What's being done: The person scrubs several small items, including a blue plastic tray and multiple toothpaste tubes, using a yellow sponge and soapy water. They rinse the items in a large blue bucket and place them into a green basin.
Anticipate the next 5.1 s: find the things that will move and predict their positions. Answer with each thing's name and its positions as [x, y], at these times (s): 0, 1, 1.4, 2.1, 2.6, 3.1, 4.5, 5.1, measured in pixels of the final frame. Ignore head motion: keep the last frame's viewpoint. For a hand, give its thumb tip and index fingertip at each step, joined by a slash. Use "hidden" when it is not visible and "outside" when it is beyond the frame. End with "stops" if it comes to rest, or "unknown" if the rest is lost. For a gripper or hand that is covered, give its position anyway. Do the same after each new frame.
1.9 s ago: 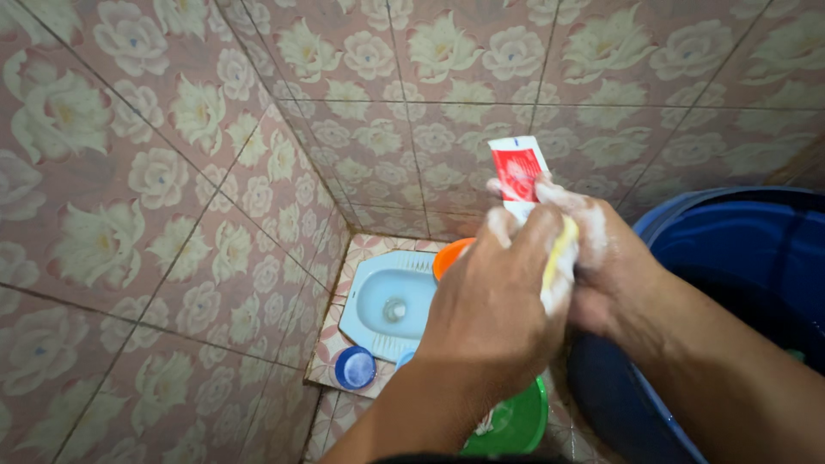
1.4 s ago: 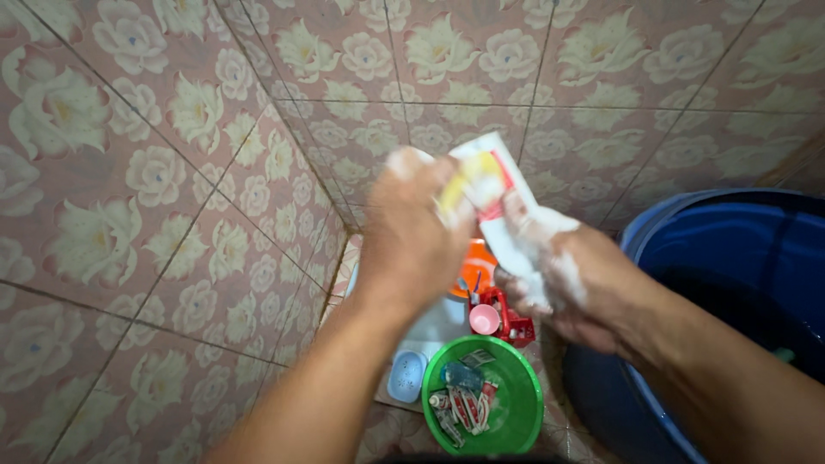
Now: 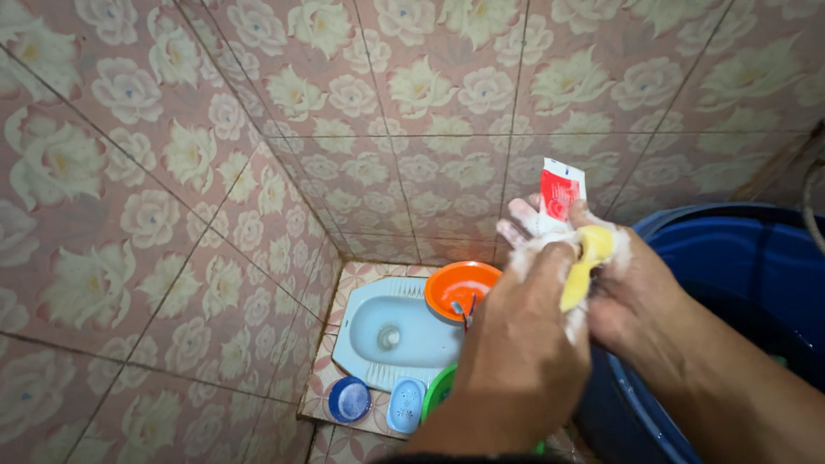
yellow sponge: [584, 264] [513, 284] [493, 283] [444, 259] [470, 336] [453, 398] [419, 382] [412, 373]
short red and white toothpaste tube: [558, 213] [550, 209] [530, 250] [505, 320] [562, 347] [545, 402] [466, 417] [466, 417]
left hand: [570, 294]/[565, 242] [530, 272]/[537, 260] [507, 289]/[492, 266] [466, 248]/[460, 240] [470, 296]/[482, 309] [446, 364]/[456, 371] [438, 402]/[439, 399] [428, 397]/[430, 395]
right hand: [573, 193]/[533, 203] [564, 193]/[521, 235] [521, 237]/[497, 252] [498, 308]/[482, 320] [555, 341]/[548, 345] [546, 403]/[541, 405] [506, 411]/[498, 415] [494, 415]/[491, 421]

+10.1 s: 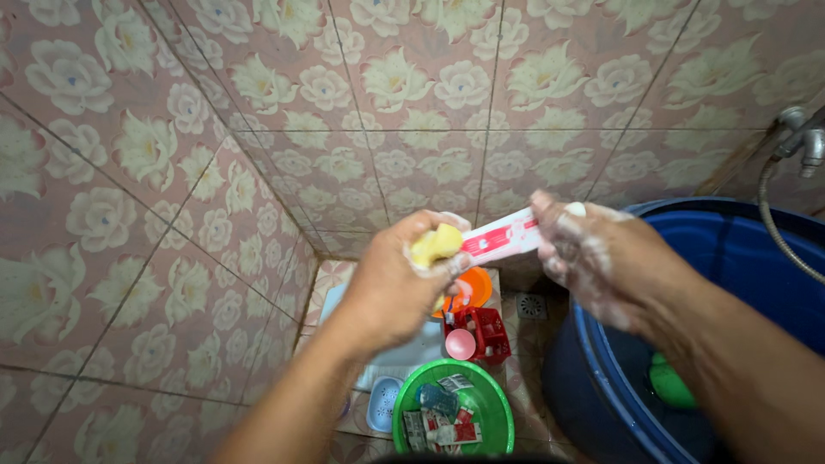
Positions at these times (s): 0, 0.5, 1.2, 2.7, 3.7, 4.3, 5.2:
yellow sponge: [437, 244] [442, 219] [485, 231] [553, 254] [513, 235] [498, 267] [421, 384]
long red and white toothpaste tube: [509, 235] [525, 280] [524, 265] [552, 219] [546, 200] [512, 229] [487, 355]
left hand: [471, 260]/[471, 233] [461, 214]/[428, 220] [485, 246]/[496, 218] [549, 292]/[552, 244] [522, 261]/[526, 211] [504, 301]/[498, 256] [434, 374]/[432, 373]
right hand: [532, 193]/[537, 219] [551, 192]/[482, 236] [539, 181]/[485, 231] [572, 167]/[523, 185] [592, 140]/[543, 166] [535, 203]/[502, 209] [503, 344]/[497, 341]

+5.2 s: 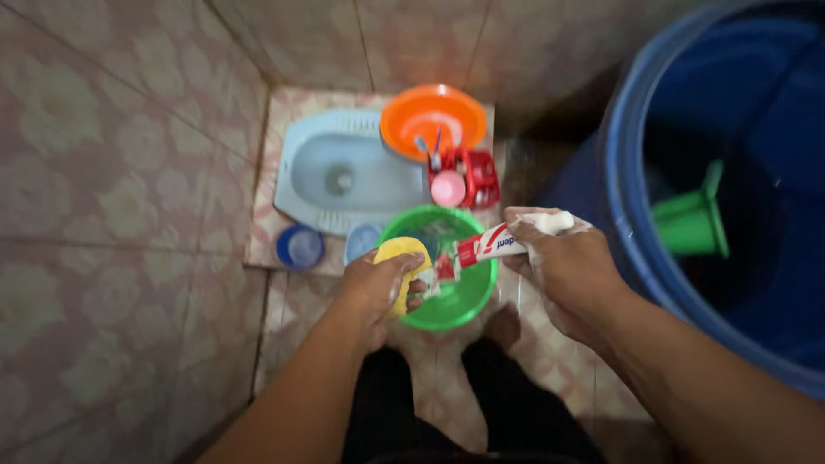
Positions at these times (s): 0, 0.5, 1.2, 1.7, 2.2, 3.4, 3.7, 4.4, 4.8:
yellow sponge: [402, 268] hidden hidden hidden [458, 262] [535, 8] outside hidden hidden
long red and white toothpaste tube: [505, 240] [476, 270] [466, 273] [471, 261] hidden [527, 372] stops
crumpled red and white toothpaste tube: hidden hidden hidden [407, 262] [481, 258] outside outside outside outside
left hand: [419, 257]/[416, 255] [423, 286]/[421, 291] [426, 264]/[390, 254] [407, 260]/[398, 263] [477, 229]/[477, 233] outside outside unknown
right hand: [519, 223]/[508, 218] [485, 263]/[489, 260] [469, 271]/[473, 263] [468, 263]/[479, 253] [479, 215]/[446, 229] outside outside unknown

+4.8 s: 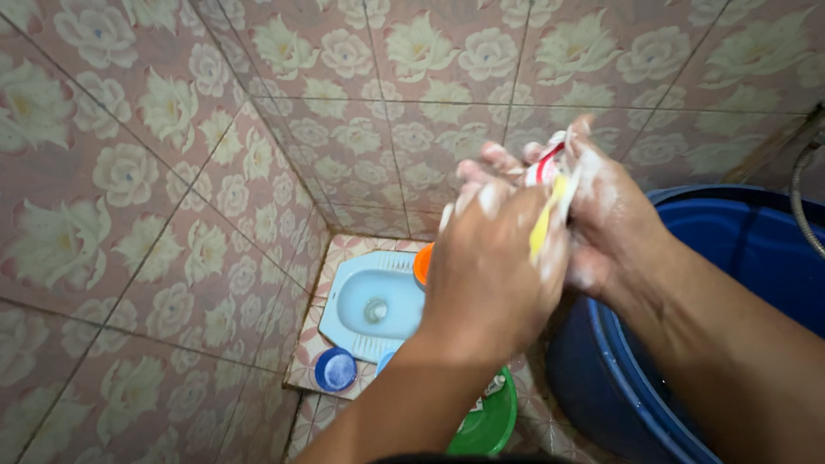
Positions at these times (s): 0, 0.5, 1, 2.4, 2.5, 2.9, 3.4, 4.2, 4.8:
yellow sponge: [548, 217] [542, 189] [520, 186] [527, 199] [548, 220] [567, 224] [547, 214] [548, 239] [537, 175]
crumpled red and white toothpaste tube: [552, 174] [545, 152] [521, 306] [541, 186] [553, 180] [575, 196] [556, 171] [550, 195] [551, 200]
left hand: [560, 227]/[553, 192] [551, 202]/[535, 177] [531, 193]/[511, 169] [541, 214]/[537, 177] [555, 233]/[555, 191] [561, 233]/[548, 195] [542, 260]/[551, 200] [548, 269]/[549, 234] [523, 206]/[512, 173]
right hand: [588, 113]/[537, 159] [566, 120]/[472, 165] [545, 175]/[485, 198] [551, 137]/[495, 172] [579, 142]/[529, 176] [609, 131]/[564, 165] [542, 175]/[511, 167] [567, 163]/[513, 185] [517, 207]/[479, 223]

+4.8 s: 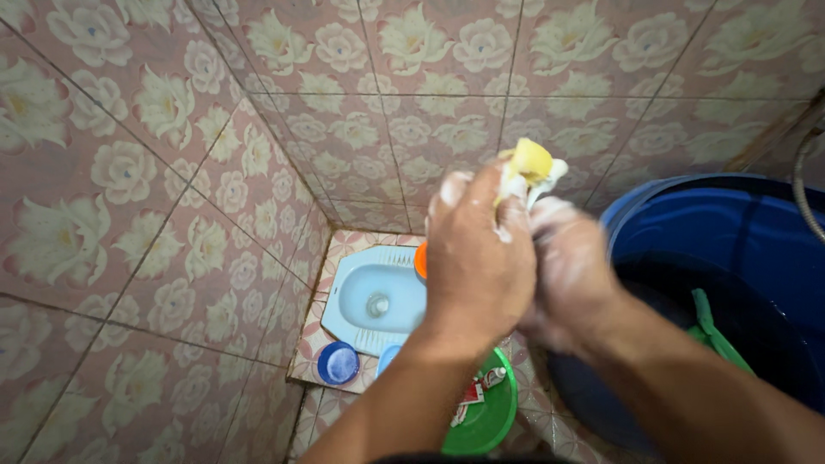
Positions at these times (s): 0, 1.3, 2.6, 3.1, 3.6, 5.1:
yellow sponge: [527, 164] [422, 395] [443, 392] [440, 376] [426, 394] [453, 292]
crumpled red and white toothpaste tube: [541, 189] [523, 414] [467, 395] stops
bunch of toothpaste tubes: hidden [440, 364] [442, 397] [441, 379] [458, 395] [515, 278]
left hand: [513, 195]/[502, 162] [432, 392]/[434, 395] [431, 383]/[432, 383] [426, 379]/[427, 370] [458, 407]/[454, 408] [501, 280]/[500, 284]
right hand: [508, 197]/[471, 213] [493, 377]/[488, 378] [473, 373]/[463, 380] [479, 384]/[470, 388] [492, 399]/[477, 412] [503, 265]/[490, 281]

